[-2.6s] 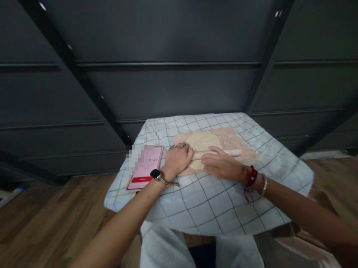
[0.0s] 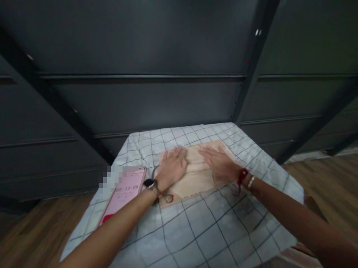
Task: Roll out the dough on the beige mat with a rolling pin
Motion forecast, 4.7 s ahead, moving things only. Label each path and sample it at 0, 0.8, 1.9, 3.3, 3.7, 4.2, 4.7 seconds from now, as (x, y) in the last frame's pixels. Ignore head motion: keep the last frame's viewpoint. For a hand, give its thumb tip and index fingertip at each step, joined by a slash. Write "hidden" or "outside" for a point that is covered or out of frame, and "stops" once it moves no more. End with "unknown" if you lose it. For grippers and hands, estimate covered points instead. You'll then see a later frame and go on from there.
wooden rolling pin: (197, 167) (199, 167) (197, 159) (196, 164) (196, 171) (195, 163) (196, 172)
left hand: (184, 156)/(185, 147) (189, 156)/(189, 150) (185, 157)/(183, 155) (186, 159)/(188, 157) (187, 160)/(191, 154) (184, 159)/(184, 151) (185, 161)/(186, 151)

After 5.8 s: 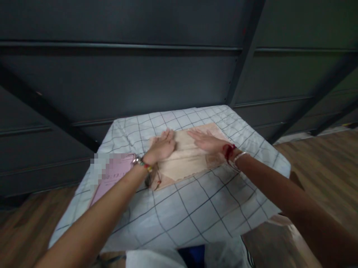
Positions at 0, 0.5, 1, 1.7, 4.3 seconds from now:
wooden rolling pin: (187, 153) (188, 161) (190, 158) (188, 151) (193, 158)
left hand: (177, 148)/(176, 136) (178, 147)/(178, 135) (179, 148)/(177, 139) (169, 132)/(169, 127) (184, 157)/(182, 150)
right hand: (196, 147)/(186, 138) (196, 148)/(186, 137) (197, 149)/(188, 137) (192, 135)/(189, 134) (194, 147)/(185, 142)

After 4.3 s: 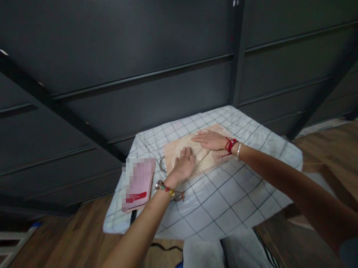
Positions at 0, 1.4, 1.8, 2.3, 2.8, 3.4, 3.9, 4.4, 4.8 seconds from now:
wooden rolling pin: (201, 156) (205, 156) (212, 157) (198, 158) (198, 157) (210, 159) (203, 158) (200, 152) (200, 153)
left hand: (192, 155)/(191, 150) (203, 159)/(200, 151) (213, 177)/(208, 155) (194, 165)/(189, 149) (194, 164)/(190, 155) (205, 187)/(209, 165) (197, 163)/(193, 153) (190, 156)/(191, 155) (191, 157)/(192, 158)
right hand: (201, 146)/(192, 143) (201, 148)/(195, 147) (212, 150)/(205, 149) (202, 147)/(198, 146) (198, 147)/(191, 144) (213, 156)/(205, 151) (208, 151)/(202, 144) (211, 168)/(208, 165) (212, 168)/(212, 171)

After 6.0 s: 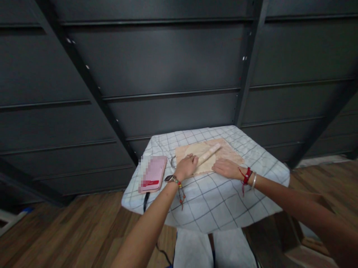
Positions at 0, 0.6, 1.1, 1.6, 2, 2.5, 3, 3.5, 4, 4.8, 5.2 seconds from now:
wooden rolling pin: (205, 156) (205, 157) (205, 156) (205, 156) (204, 156) (205, 156) (213, 160) (212, 163) (207, 156) stops
left hand: (197, 159)/(197, 161) (197, 157)/(197, 162) (196, 157)/(196, 162) (196, 157)/(197, 163) (196, 157)/(197, 162) (197, 157)/(196, 161) (206, 166)/(207, 158) (204, 156)/(205, 152) (201, 153)/(200, 150) (201, 155)/(196, 153) (200, 155)/(196, 153)
right hand: (213, 175)/(209, 169) (220, 159)/(218, 158) (220, 162)/(212, 163) (210, 171)/(211, 172) (214, 173)/(213, 176) (215, 159)/(215, 163) (212, 144)/(210, 145) (208, 149)/(203, 146) (209, 146)/(203, 141) stops

